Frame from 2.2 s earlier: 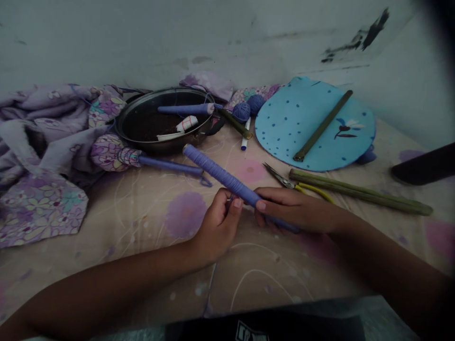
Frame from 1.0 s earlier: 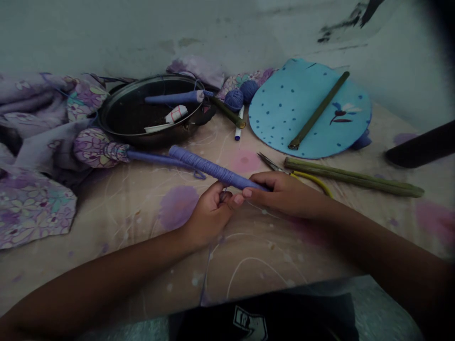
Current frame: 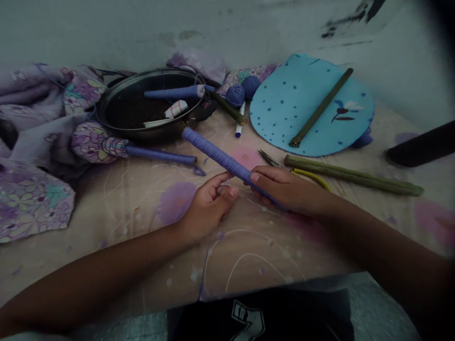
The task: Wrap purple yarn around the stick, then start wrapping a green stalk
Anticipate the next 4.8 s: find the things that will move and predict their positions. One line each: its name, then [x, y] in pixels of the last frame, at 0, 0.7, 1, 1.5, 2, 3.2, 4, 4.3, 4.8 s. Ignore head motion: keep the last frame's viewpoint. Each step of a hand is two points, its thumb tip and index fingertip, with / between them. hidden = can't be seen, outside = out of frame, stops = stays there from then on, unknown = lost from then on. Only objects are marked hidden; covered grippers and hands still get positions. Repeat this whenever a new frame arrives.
purple yarn-wrapped stick: [237, 170] [241, 187] [239, 180] [246, 181] [234, 171] [245, 174] [233, 183] [222, 171] [223, 179]
left hand: [240, 188]/[239, 174] [235, 184]/[235, 191] [239, 186]/[239, 181] [244, 189]/[245, 188] [240, 189]/[243, 180] [237, 184]/[239, 180] [235, 185]/[234, 186] [234, 180]/[229, 184] [235, 183]/[236, 181]
right hand: [248, 177]/[255, 192] [245, 185]/[247, 201] [243, 182]/[251, 190] [248, 181]/[246, 196] [245, 187]/[252, 183] [244, 186]/[247, 190] [250, 190]/[245, 196] [241, 190]/[240, 186] [242, 183]/[247, 208]

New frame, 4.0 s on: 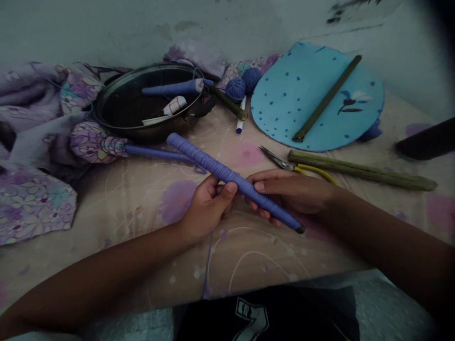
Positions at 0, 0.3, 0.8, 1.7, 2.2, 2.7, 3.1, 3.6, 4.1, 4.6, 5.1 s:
purple yarn-wrapped stick: [235, 181] [224, 168] [225, 177] [233, 183] [223, 172] [223, 172] [217, 171] [214, 170] [215, 169] [212, 172] [211, 170]
left hand: [237, 183]/[236, 184] [236, 178]/[231, 182] [237, 182]/[238, 179] [237, 182]/[240, 182] [238, 178]/[230, 186] [233, 172]/[221, 183] [227, 167]/[214, 188] [224, 167]/[212, 189] [225, 167]/[213, 190] [226, 169]/[213, 191] [222, 166]/[212, 190]
right hand: [253, 189]/[247, 194] [244, 188]/[242, 184] [244, 181]/[250, 207] [251, 190]/[248, 211] [248, 192]/[255, 187] [249, 181]/[245, 192] [251, 184]/[243, 169] [255, 174]/[259, 181] [260, 176]/[262, 171] [263, 156]/[269, 164] [263, 168]/[268, 162]

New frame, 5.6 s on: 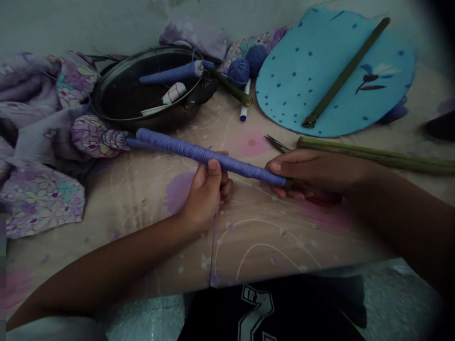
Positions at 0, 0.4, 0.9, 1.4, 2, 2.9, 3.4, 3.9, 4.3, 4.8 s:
left hand: [217, 156]/[225, 157] [220, 157]/[219, 184] [219, 155]/[218, 173] [222, 157]/[218, 187] [221, 156]/[217, 185] [218, 155]/[216, 188] [219, 155]/[217, 187] [219, 156]/[218, 186] [221, 156]/[219, 182] [221, 158]/[229, 156]
right hand: [266, 169]/[274, 190] [264, 170]/[269, 160] [261, 172]/[261, 166] [267, 158]/[266, 150] [267, 150]/[273, 164] [269, 161]/[273, 156] [267, 163]/[272, 154] [268, 155]/[274, 152] [276, 140]/[274, 154] [277, 137]/[276, 150]

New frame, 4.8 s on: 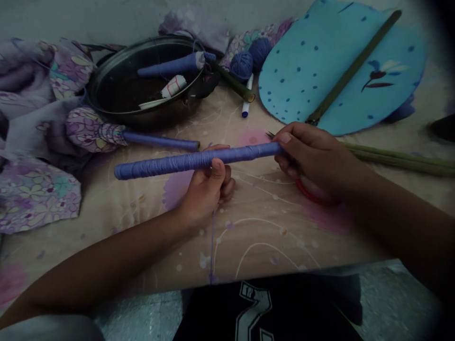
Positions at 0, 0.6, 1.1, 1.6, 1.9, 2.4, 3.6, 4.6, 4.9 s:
purple yarn-wrapped stick: [208, 158] [209, 156] [202, 160] [198, 151] [190, 162] [207, 144] [206, 154] [211, 158] [212, 156]
left hand: [222, 155]/[230, 153] [222, 154]/[230, 165] [234, 162]/[227, 188] [216, 156]/[217, 171] [226, 160]/[231, 168] [227, 160]/[232, 168] [221, 159]/[222, 178] [222, 156]/[225, 180] [223, 156]/[219, 184]
right hand: [281, 134]/[278, 147] [283, 137]/[276, 155] [274, 140]/[280, 155] [273, 140]/[282, 158] [271, 144]/[286, 166] [277, 134]/[278, 145] [270, 159]/[266, 149] [278, 142]/[277, 142] [273, 153]/[268, 143]

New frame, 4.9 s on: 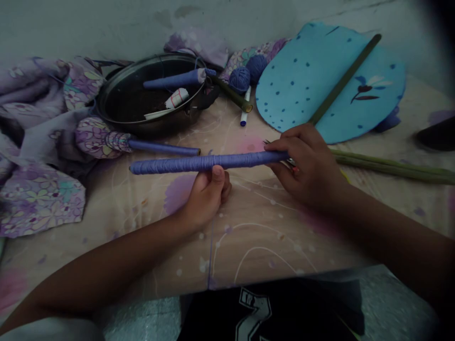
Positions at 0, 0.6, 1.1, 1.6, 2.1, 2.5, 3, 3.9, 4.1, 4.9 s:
purple yarn-wrapped stick: [212, 163] [211, 165] [209, 164] [210, 164] [209, 168] [211, 163] [204, 164] [205, 163] [204, 164] [201, 168]
left hand: [222, 163]/[219, 190] [225, 167]/[218, 192] [225, 166]/[224, 166] [223, 164]/[221, 183] [224, 167]/[223, 185] [222, 164]/[216, 191] [224, 170]/[233, 176] [224, 166]/[220, 195] [224, 168]/[223, 190] [220, 167]/[229, 169]
right hand: [269, 161]/[264, 151] [270, 154]/[273, 158] [277, 145]/[270, 153] [269, 164]/[279, 152] [271, 160]/[272, 151] [276, 154]/[269, 142] [258, 186]/[267, 195] [270, 156]/[264, 162] [264, 160]/[278, 182] [266, 155]/[276, 177]

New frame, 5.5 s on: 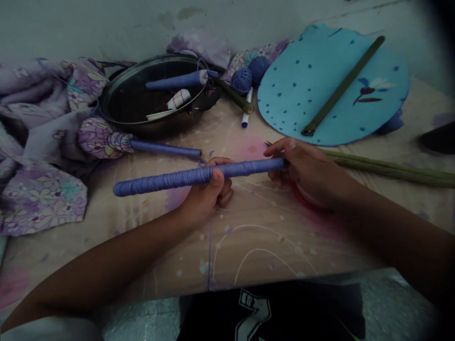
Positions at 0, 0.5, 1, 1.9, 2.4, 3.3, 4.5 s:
purple yarn-wrapped stick: [204, 174] [199, 178] [191, 176] [202, 182] [198, 192] [192, 184] [196, 187]
left hand: [215, 167]/[231, 169] [215, 169]/[234, 168] [210, 171]/[238, 168] [224, 178]/[236, 166] [227, 190]/[240, 170] [216, 179]/[237, 169] [224, 183]/[237, 167]
right hand: [282, 144]/[270, 157] [267, 174]/[273, 174] [272, 154]/[261, 164] [268, 172]/[273, 169] [267, 159]/[269, 168] [274, 155]/[260, 164] [266, 171]/[271, 164]

